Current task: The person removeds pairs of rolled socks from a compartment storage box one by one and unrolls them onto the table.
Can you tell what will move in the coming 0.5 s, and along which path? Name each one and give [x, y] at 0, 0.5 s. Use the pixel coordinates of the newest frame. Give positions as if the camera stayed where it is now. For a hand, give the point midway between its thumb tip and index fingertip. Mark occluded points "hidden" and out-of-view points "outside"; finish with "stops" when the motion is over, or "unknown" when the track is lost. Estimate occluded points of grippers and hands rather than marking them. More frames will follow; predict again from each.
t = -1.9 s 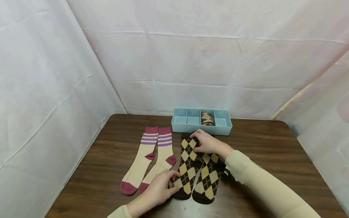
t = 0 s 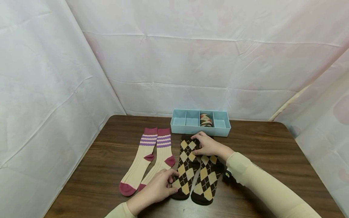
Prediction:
left hand: [178, 185] [174, 156]
right hand: [191, 146] [197, 134]

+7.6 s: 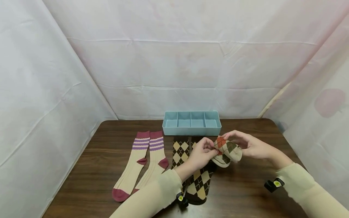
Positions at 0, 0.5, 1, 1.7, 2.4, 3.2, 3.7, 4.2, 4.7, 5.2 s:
beige argyle sock with orange and green diamonds: [227, 150] [231, 155] [233, 162] [238, 172] [239, 174] [241, 176] [241, 174] [241, 174] [243, 172] [245, 172]
left hand: [216, 150] [222, 152] [227, 163] [235, 175] [236, 182] [236, 184] [237, 186] [238, 186] [240, 188] [242, 188]
right hand: [230, 147] [238, 149] [233, 153] [241, 162] [238, 155] [239, 155] [239, 147] [240, 149] [239, 141] [239, 140]

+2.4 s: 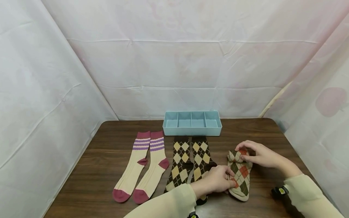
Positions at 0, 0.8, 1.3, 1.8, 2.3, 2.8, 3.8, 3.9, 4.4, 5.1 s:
beige argyle sock with orange and green diamonds: [240, 174] [242, 176] [242, 174] [242, 174] [244, 172] [246, 172] [249, 171] stops
left hand: [237, 183] [237, 184] [238, 186] [239, 186] [241, 188] [243, 189] [246, 191] [246, 192] [247, 198] [247, 201]
right hand: [239, 155] [239, 155] [240, 147] [240, 149] [240, 141] [240, 140] [245, 140] [245, 141] [244, 143] [247, 140]

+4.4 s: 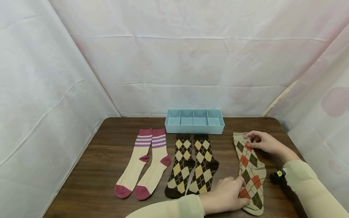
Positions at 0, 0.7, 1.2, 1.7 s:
beige argyle sock with orange and green diamonds: [251, 171] [252, 172] [237, 165] [228, 166]
left hand: [249, 197] [248, 200] [235, 192] [220, 189]
right hand: [246, 142] [249, 139] [243, 132] [230, 138]

